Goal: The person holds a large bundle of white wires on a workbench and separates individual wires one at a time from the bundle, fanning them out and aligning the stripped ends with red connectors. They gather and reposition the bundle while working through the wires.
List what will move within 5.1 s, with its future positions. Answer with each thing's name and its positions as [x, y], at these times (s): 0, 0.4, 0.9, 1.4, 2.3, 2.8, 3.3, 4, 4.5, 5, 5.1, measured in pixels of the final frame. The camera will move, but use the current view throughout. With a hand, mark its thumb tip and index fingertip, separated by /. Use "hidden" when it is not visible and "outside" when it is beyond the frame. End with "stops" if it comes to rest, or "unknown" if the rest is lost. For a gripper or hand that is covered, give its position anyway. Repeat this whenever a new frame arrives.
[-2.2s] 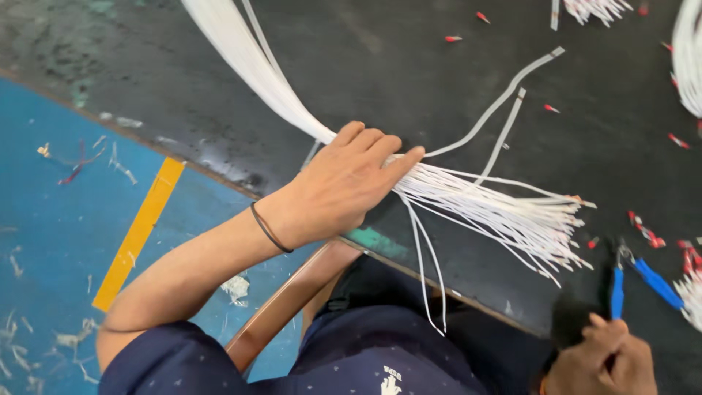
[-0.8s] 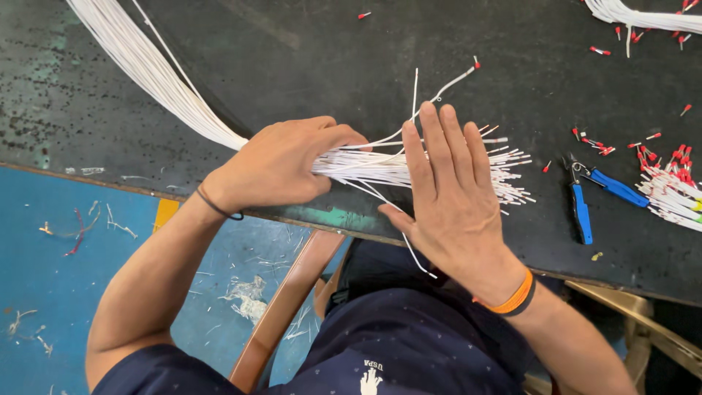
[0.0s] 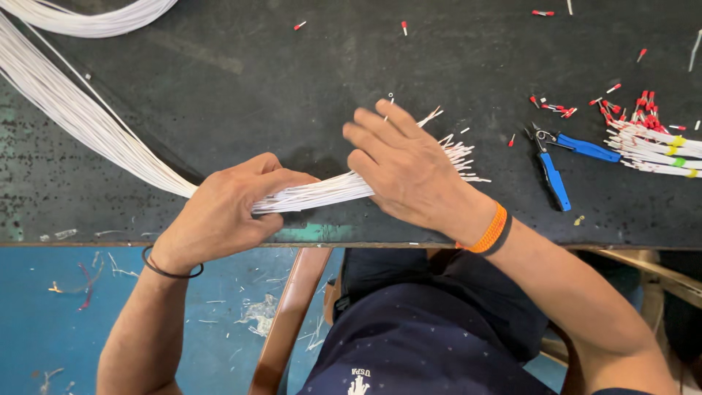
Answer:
long bundle of white wires: [192, 192] [208, 188] [231, 184] [235, 187] [280, 195] [291, 197] [262, 193] [215, 207] [109, 183] [116, 182] [119, 195]
left hand: [271, 216]/[314, 181] [293, 210]/[318, 157] [352, 211]/[358, 136] [350, 159]/[339, 150] [389, 204]/[394, 183] [389, 223]/[384, 195] [395, 203]/[368, 191] [360, 175]/[341, 133] [283, 145]/[278, 116] [274, 145]/[255, 80] [290, 196]/[265, 86]
right hand: [368, 172]/[363, 159] [369, 168]/[393, 169] [386, 156]/[399, 157] [433, 149]/[445, 166] [431, 172]/[453, 193] [436, 182]/[453, 207] [441, 173]/[458, 186] [307, 146]/[294, 148] unknown

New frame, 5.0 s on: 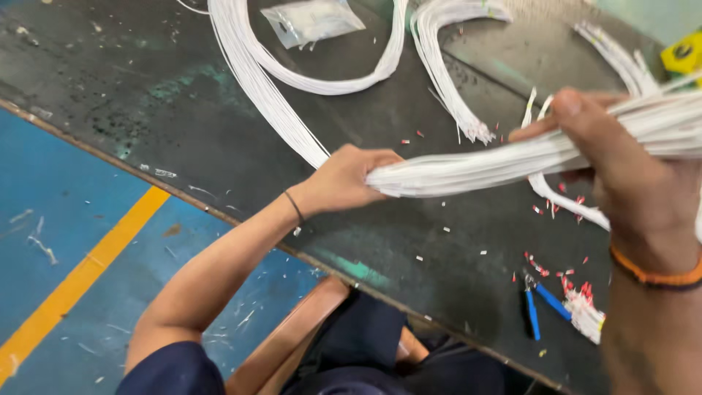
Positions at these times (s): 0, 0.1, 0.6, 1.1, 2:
long bundle of white wires: [321, 161] [323, 169] [353, 195] [365, 206] [373, 212]
left hand: [399, 194]/[414, 157] [403, 227]/[426, 162] [449, 223]/[449, 217] [453, 235]/[435, 244] [448, 264]/[441, 254]
right hand: [568, 72]/[547, 106] [546, 82]/[526, 115] [491, 181]/[482, 193] [491, 197]/[478, 210] [505, 226]/[488, 233]

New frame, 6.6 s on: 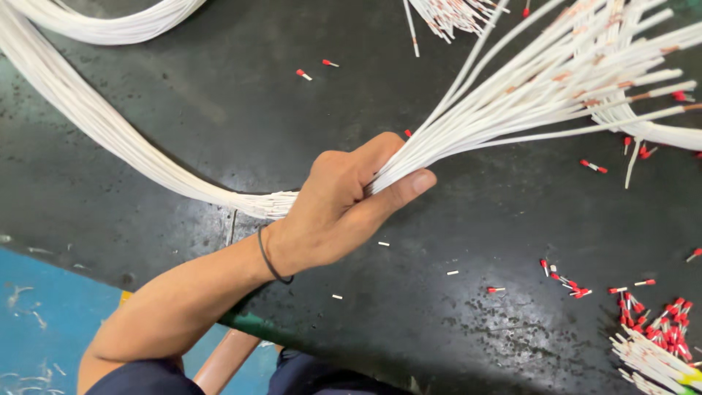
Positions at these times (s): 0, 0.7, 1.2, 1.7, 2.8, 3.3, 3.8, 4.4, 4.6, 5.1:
long bundle of white wires: [258, 205] [232, 226] [214, 236] [212, 233] [212, 239] [271, 289] [257, 282] [251, 295] [253, 298] [253, 301]
handful of red ferrule connectors: hidden hidden hidden [516, 277] [540, 290] stops
left hand: [425, 179]/[407, 182] [412, 181]/[395, 176] [397, 192]/[368, 188] [401, 195]/[364, 191] [401, 205]/[371, 200] [492, 331]/[513, 317] [470, 298]/[474, 284] [456, 322]/[466, 308] [444, 323]/[450, 313] [431, 319]/[444, 302]

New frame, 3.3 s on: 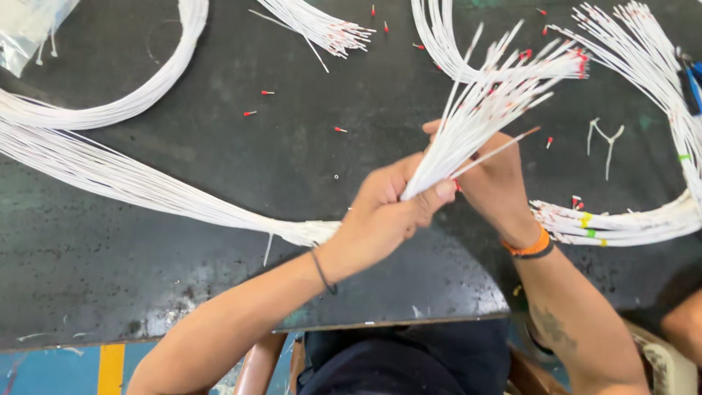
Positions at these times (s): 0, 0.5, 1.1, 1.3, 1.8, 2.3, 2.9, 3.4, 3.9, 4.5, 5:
long bundle of white wires: [291, 230] [275, 242] [276, 242] [279, 241] [280, 240] [271, 249] [280, 248] [278, 247] [284, 243] [272, 248] [281, 236]
left hand: [445, 186]/[455, 179] [428, 187]/[428, 183] [425, 201]/[429, 198] [418, 205]/[420, 204] [408, 206]/[413, 197] [430, 191]/[439, 182] [439, 196]/[451, 175] [436, 199]/[449, 178] [435, 188]/[443, 171] [427, 185]/[437, 170] [414, 224]/[418, 217]
right hand: [447, 150]/[438, 140] [453, 181]/[443, 166] [469, 194]/[463, 188] [490, 192]/[485, 179] [564, 158]/[550, 167] [465, 176]/[465, 151] [488, 147]/[485, 137] [465, 175]/[459, 161] [455, 191]/[448, 165] [478, 158]/[472, 140] [538, 199]/[537, 192]

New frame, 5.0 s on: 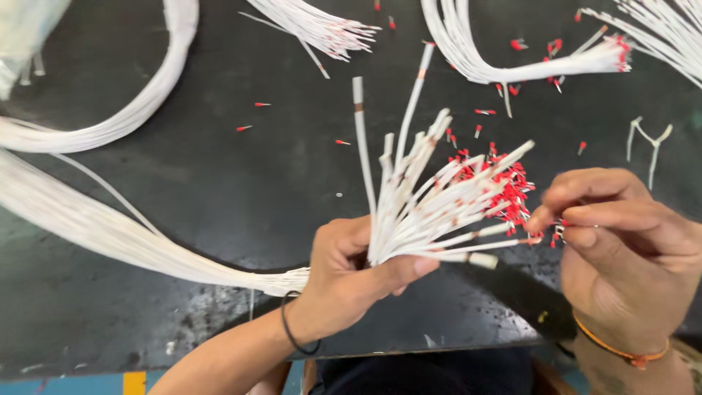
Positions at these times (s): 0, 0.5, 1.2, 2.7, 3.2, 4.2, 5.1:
long bundle of white wires: [272, 283] [289, 276] [287, 277] [281, 281] [273, 290] [271, 297] [273, 299]
single red ferrule connector: [568, 223] [546, 248] [541, 264] [521, 265] hidden hidden hidden
left hand: [425, 266]/[429, 256] [414, 299]/[426, 274] [418, 299]/[426, 275] [416, 288]/[430, 265] [440, 265]/[446, 250] [449, 301]/[470, 277] [452, 277]/[466, 253]
right hand: [578, 236]/[575, 228] [577, 257]/[552, 254] [573, 258]/[542, 265] [530, 257]/[541, 244] [517, 228]/[521, 215] [476, 256]/[487, 245] [487, 244]/[493, 228]

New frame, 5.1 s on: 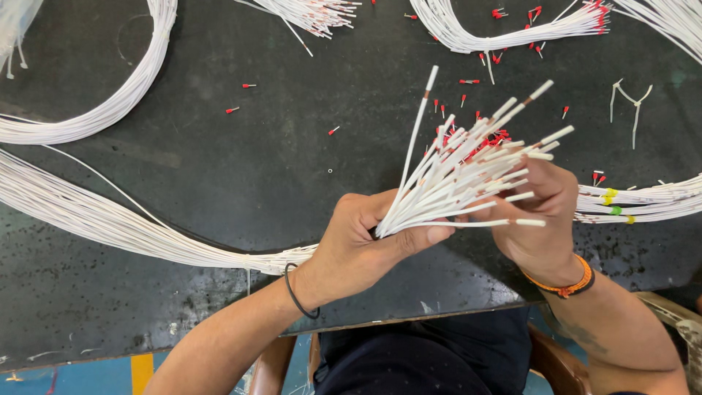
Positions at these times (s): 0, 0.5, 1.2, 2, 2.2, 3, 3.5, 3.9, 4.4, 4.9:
long bundle of white wires: [268, 263] [268, 263] [268, 261] [268, 261] [268, 261] [257, 262] [269, 257] [263, 261] [261, 257] [273, 247]
left hand: [440, 232]/[453, 210] [432, 223]/[447, 205] [438, 229]/[447, 208] [429, 226]/[429, 214] [424, 217]/[423, 209] [414, 194]/[418, 181] [424, 179]/[436, 168] [425, 179]/[433, 163] [415, 227]/[428, 208] [416, 257]/[412, 232]
right hand: [474, 203]/[479, 188] [476, 200]/[476, 192] [474, 204]/[478, 203] [518, 191]/[511, 184] [526, 186]/[515, 182] [506, 192]/[485, 158] [477, 146]/[471, 122] [500, 139]/[497, 128] [535, 138]/[539, 124] [553, 183]/[547, 176]

